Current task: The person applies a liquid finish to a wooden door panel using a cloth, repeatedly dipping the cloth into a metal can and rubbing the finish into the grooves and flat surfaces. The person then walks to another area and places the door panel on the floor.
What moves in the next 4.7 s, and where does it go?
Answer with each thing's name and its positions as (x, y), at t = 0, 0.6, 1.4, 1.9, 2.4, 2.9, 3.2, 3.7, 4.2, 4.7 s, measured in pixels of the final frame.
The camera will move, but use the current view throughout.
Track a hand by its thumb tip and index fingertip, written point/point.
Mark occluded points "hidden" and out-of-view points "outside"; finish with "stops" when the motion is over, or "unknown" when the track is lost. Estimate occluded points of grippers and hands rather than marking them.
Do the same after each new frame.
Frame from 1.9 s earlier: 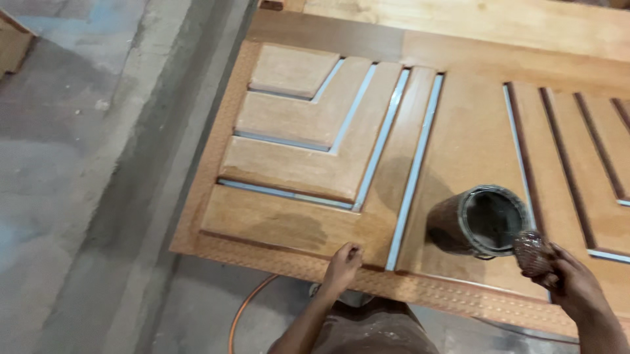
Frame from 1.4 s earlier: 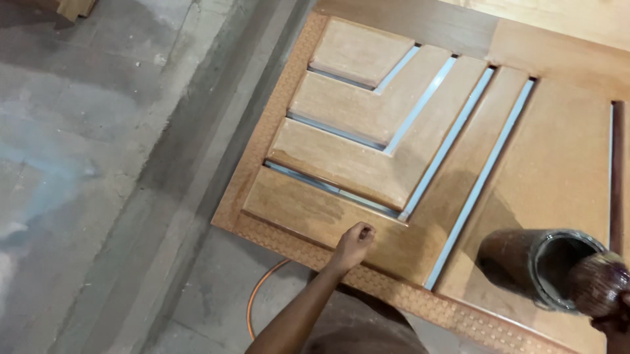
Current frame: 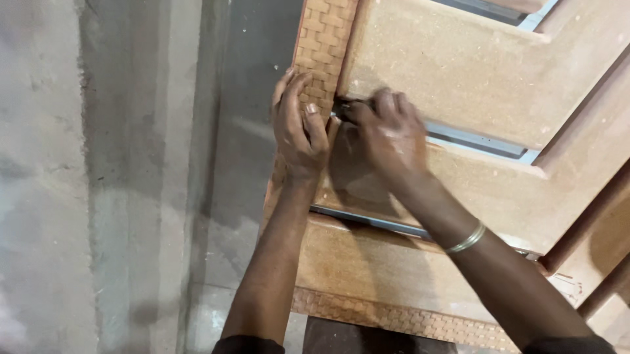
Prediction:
brown finish-soaked cloth bunched with a small green brush: (350, 108) (371, 117) (374, 117) (511, 148) (475, 138) (359, 108) (521, 151) (526, 155) (566, 149) (569, 149)
left hand: (310, 108)/(307, 79) (311, 105)/(316, 81) (318, 105)/(322, 80) (324, 101)/(326, 79) (325, 101)/(325, 83) (321, 106)/(324, 81) (324, 108)/(330, 86) (451, 135)/(455, 111) (461, 143)/(461, 115) (461, 144)/(462, 115)
right hand: (355, 120)/(355, 104) (368, 123)/(371, 109) (364, 128)/(369, 121) (517, 153)/(500, 157) (466, 132)/(475, 128) (379, 113)/(385, 103) (511, 147)/(524, 137) (534, 166)/(548, 146) (572, 160)/(574, 152) (599, 167)/(570, 158)

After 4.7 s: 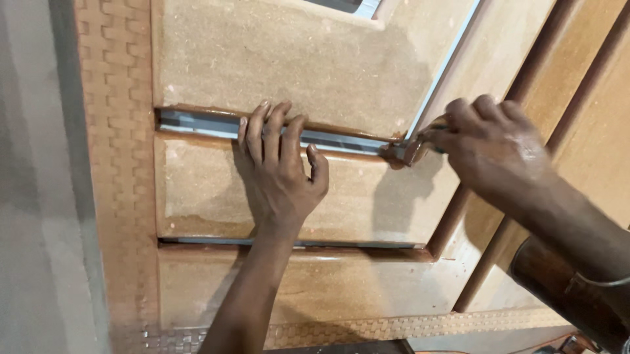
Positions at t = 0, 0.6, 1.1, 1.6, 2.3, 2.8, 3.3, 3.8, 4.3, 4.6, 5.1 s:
brown finish-soaked cloth bunched with a small green brush: (423, 141) (420, 134) (405, 151) (213, 143) (473, 29) (433, 102) (412, 141) outside outside outside outside
left hand: (308, 149)/(300, 117) (307, 146)/(299, 116) (307, 149)/(299, 115) (207, 188)/(200, 144) (352, 148)/(348, 118) outside outside outside (468, 56)/(474, 13) (504, 201)/(524, 175) (500, 219)/(511, 190)
right hand: (448, 158)/(427, 149) (450, 157)/(410, 137) (435, 161)/(404, 146) (247, 182)/(224, 139) (494, 85)/(453, 65) (469, 136)/(435, 95) (453, 167)/(414, 145) (498, 10)/outside outside outside outside

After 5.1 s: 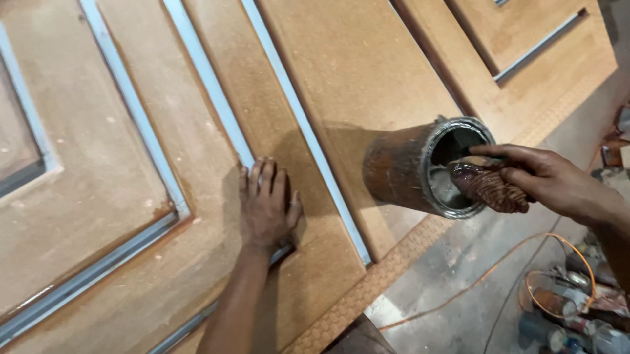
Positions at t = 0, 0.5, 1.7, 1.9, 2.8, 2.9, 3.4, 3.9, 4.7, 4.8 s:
brown finish-soaked cloth bunched with a small green brush: (489, 184) (532, 215) (142, 71) (105, 10) outside outside (90, 0) (83, 1) (177, 196) (171, 188)
left hand: (299, 194)/(285, 170) (260, 204)/(249, 180) (113, 134)/(74, 108) (118, 134)/(84, 108) (108, 135)/(76, 111) (109, 135)/(76, 110) (106, 133)/(76, 110) (104, 133)/(75, 109) (75, 133)/(71, 113) (75, 131)/(74, 114)
right hand: (505, 174)/(483, 158) (550, 209)/(534, 198) (162, 77)/(145, 74) (145, 38)/(125, 31) (122, 14)/(123, 5) outside (108, 0)/outside (89, 2)/outside (171, 214)/(161, 202) (179, 214)/(165, 202)

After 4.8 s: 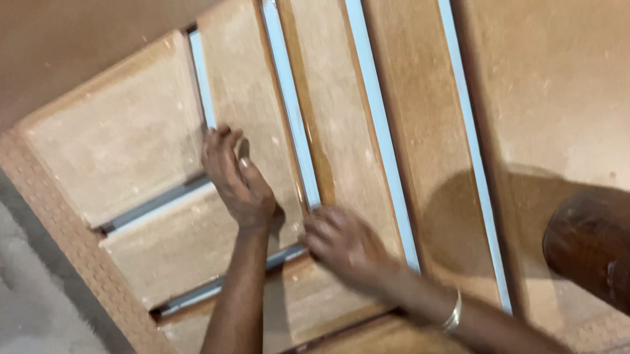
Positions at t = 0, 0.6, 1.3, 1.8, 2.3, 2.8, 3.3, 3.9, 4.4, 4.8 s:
brown finish-soaked cloth bunched with a small green brush: (313, 216) (319, 231) (296, 90) outside outside outside outside (184, 10) outside outside
left hand: (245, 160)/(243, 137) (255, 155)/(245, 133) (267, 152)/(248, 129) stops
right hand: (317, 246)/(307, 233) (318, 258)/(314, 246) unknown

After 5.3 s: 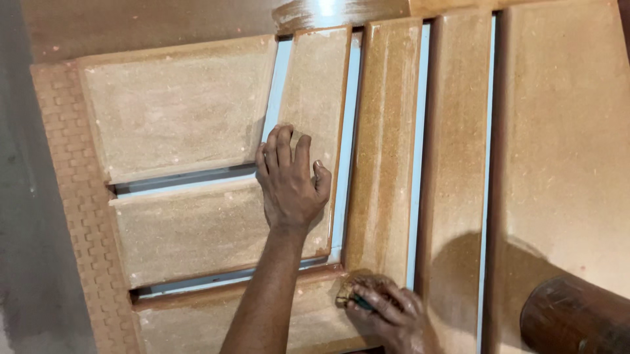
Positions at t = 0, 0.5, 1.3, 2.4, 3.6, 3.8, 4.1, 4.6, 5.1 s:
brown finish-soaked cloth bunched with a small green brush: (360, 293) (398, 37) outside (317, 298) outside (325, 349) (389, 331) (385, 259) outside
left hand: (316, 166)/(304, 139) (318, 166)/(302, 142) (167, 292)/(167, 268) (72, 340)/(73, 307) (86, 339)/(85, 309) (84, 340)/(78, 312) (95, 338)/(90, 315) (231, 295)/(224, 272) (318, 352)/(320, 330)
right hand: (357, 310)/(348, 290) (424, 57)/(397, 38) outside (324, 340)/(293, 288) outside outside (406, 349)/(380, 330) (411, 311)/(377, 271) outside

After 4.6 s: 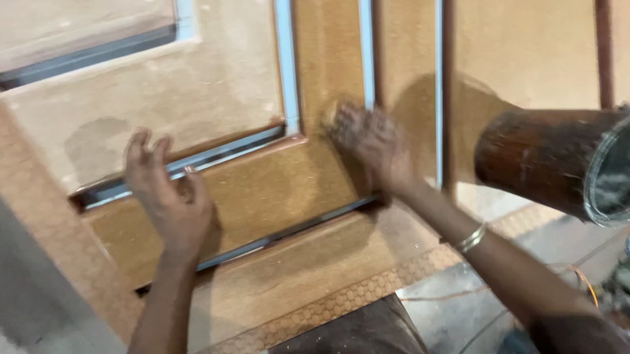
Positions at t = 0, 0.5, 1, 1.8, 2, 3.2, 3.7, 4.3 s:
brown finish-soaked cloth bunched with a small green brush: (345, 122) (339, 278) (555, 257) (598, 187) (563, 208) (566, 189) (117, 48) (88, 49)
open brown metal can: (557, 163) (557, 163) (557, 163) (544, 164) (510, 171) (453, 159) (436, 145) (436, 145)
left hand: (187, 175)/(168, 146) (290, 210)/(287, 188) (433, 223)/(426, 200) (545, 186)/(497, 147) (509, 209)/(460, 172) (398, 201)/(376, 176) outside outside
right hand: (376, 168)/(339, 135) (353, 309)/(341, 286) (564, 290)/(561, 238) (608, 189)/(604, 166) (566, 208)/(551, 177) (617, 173)/(562, 155) (135, 57)/(142, 37) (91, 50)/(87, 39)

